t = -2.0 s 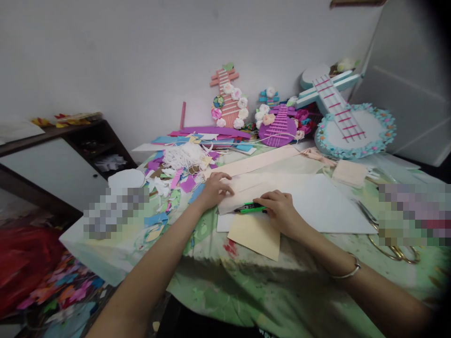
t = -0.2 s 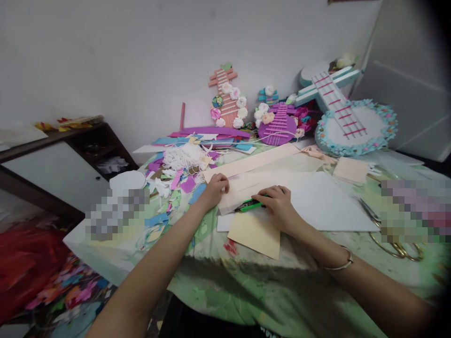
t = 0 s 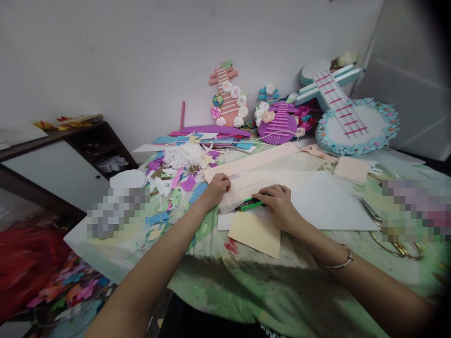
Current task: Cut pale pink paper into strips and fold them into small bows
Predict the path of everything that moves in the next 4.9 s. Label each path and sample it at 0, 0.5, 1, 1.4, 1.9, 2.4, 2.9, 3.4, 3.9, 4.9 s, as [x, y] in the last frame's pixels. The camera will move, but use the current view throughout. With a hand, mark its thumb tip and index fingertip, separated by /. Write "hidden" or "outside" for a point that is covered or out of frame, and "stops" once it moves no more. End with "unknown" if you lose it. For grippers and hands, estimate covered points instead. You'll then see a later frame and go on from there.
green utility knife: [252, 204] [257, 207] [252, 207] [252, 208] [251, 209] [255, 210] [268, 209] [318, 208] [336, 191] [336, 191]
large folded pale pink paper sheet: [254, 172] [254, 172] [255, 173] [254, 173] [254, 172] [254, 172] [254, 172] [263, 163] stops
small pale pink paper square: hidden hidden hidden hidden hidden hidden hidden [237, 187] [276, 186] [310, 184]
left hand: [221, 189]/[228, 192] [225, 188]/[229, 193] [225, 188]/[229, 193] [220, 190]/[226, 193] [221, 191]/[228, 194] [222, 191]/[228, 194] [220, 188]/[226, 188] [230, 179]/[226, 174] [279, 172]/[277, 164] [304, 188]/[304, 186]
right hand: [272, 205]/[252, 198] [280, 208]/[261, 201] [270, 204]/[254, 201] [274, 208]/[255, 203] [271, 210]/[252, 205] [279, 212]/[258, 205] [298, 214]/[276, 204] [339, 210]/[322, 196] [277, 186]/[270, 170] [324, 175]/[329, 169]

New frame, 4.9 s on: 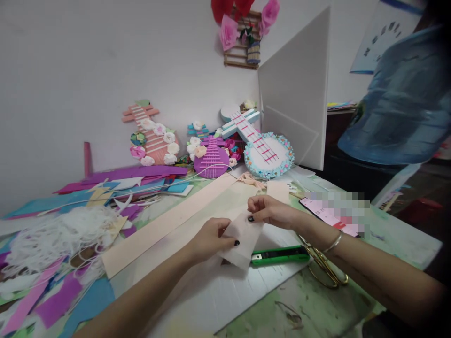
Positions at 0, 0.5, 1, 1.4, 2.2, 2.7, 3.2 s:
large folded pale pink paper sheet: [180, 230] [180, 230] [186, 234] [181, 233] [146, 239] [91, 250] [91, 250]
small pale pink paper square: [241, 239] [270, 195] [279, 194] stops
left hand: [238, 246]/[238, 240] [244, 246]/[244, 241] [151, 238]/[148, 233] [144, 226]/[143, 227] unknown
right hand: [252, 223]/[256, 212] [272, 189]/[271, 189] [273, 180]/[270, 177] [250, 203]/[246, 195] [264, 260]/[261, 258] [269, 284]/[251, 254] [302, 282]/[283, 263]

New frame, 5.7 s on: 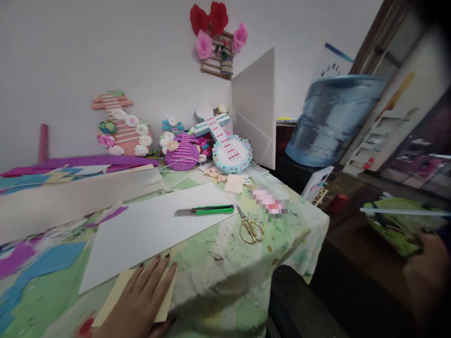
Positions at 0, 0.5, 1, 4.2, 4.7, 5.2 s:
yellow paper square: [134, 296] [134, 296] [134, 296] hidden hidden [139, 247]
blue hot glue gun: hidden [258, 194] [225, 196] hidden hidden hidden

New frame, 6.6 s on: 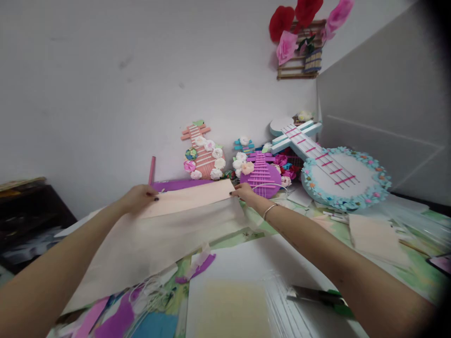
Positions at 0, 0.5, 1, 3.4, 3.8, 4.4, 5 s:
large folded pale pink paper sheet: [173, 225] [194, 187] [193, 195] [192, 204] stops
yellow paper square: [238, 308] [238, 308] [238, 308] [238, 308] [238, 308] [212, 325] [226, 317]
bundle of white string: hidden [144, 247] [144, 247] hidden [234, 214] [292, 196] [332, 183]

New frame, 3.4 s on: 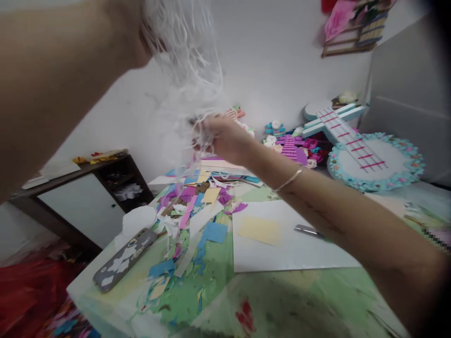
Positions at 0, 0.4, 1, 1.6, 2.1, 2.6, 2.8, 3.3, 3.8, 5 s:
yellow paper square: [259, 230] [259, 230] [248, 232] [260, 228] [257, 227] [263, 225] [261, 222] [268, 222] stops
bundle of white string: [187, 66] [269, 170] [306, 161] [328, 153] [335, 150] [332, 151] [318, 155] [314, 157] stops
white paper piece: [204, 218] [204, 218] [204, 218] [204, 218] [204, 218] [204, 218] [204, 218] hidden hidden [186, 211]
right hand: [197, 126]/[198, 130] [275, 156]/[264, 157] [314, 150]/[297, 144] [345, 145]/[353, 138] [353, 145]/[363, 139] [352, 143]/[364, 139] [340, 149]/[346, 138] [330, 152]/[339, 144] [330, 152]/[337, 145] [333, 152]/[340, 141]

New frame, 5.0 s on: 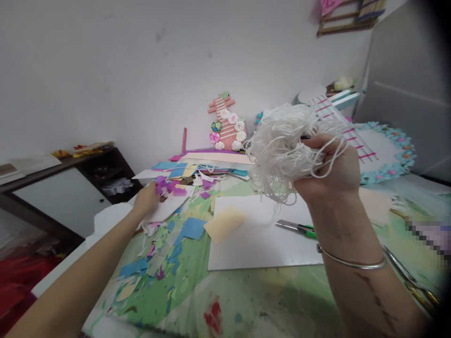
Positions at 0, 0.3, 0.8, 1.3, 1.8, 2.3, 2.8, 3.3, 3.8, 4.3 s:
white paper piece: [168, 207] [175, 201] [167, 192] [211, 195] [197, 192] [198, 193] [198, 195] [200, 216] [183, 206] [196, 219]
left hand: [161, 193]/[159, 185] [177, 209]/[170, 204] [163, 184]/[162, 184] [207, 187]/[206, 188] [196, 186]/[193, 183] [195, 196]/[194, 192] [201, 199]/[196, 199] [203, 211]/[197, 211] [186, 204]/[182, 201] [198, 214]/[192, 212]
right hand: [307, 141]/[314, 127] [306, 141]/[312, 125] [308, 140]/[314, 124] [306, 142]/[311, 126] [304, 142]/[310, 128] [301, 143]/[306, 126] [302, 143]/[311, 131] [301, 144]/[307, 127] [299, 142]/[305, 127] [298, 143]/[301, 125]

